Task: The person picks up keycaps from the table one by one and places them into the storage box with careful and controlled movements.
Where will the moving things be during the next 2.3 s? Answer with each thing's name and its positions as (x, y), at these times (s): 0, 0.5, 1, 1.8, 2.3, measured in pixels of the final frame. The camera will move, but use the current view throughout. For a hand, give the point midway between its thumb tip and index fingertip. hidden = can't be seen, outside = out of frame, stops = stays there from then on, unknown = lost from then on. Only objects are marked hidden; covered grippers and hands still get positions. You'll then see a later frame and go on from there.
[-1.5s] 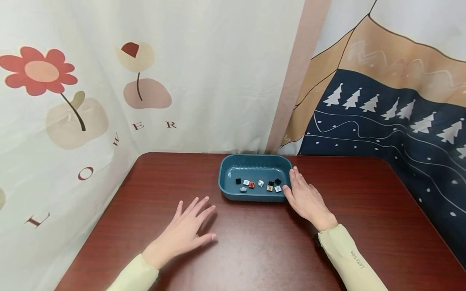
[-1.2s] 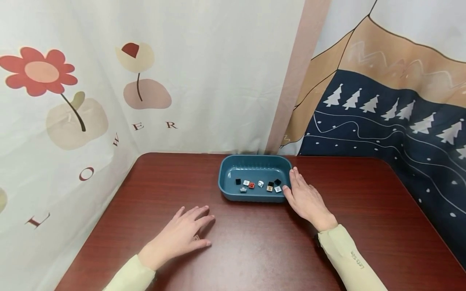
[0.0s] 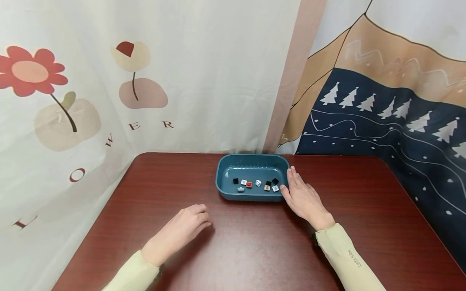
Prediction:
small keycap: (208, 223) (230, 202) (244, 187) (251, 179) (254, 178)
left hand: (203, 225) (225, 205) (240, 190) (246, 181) (250, 178)

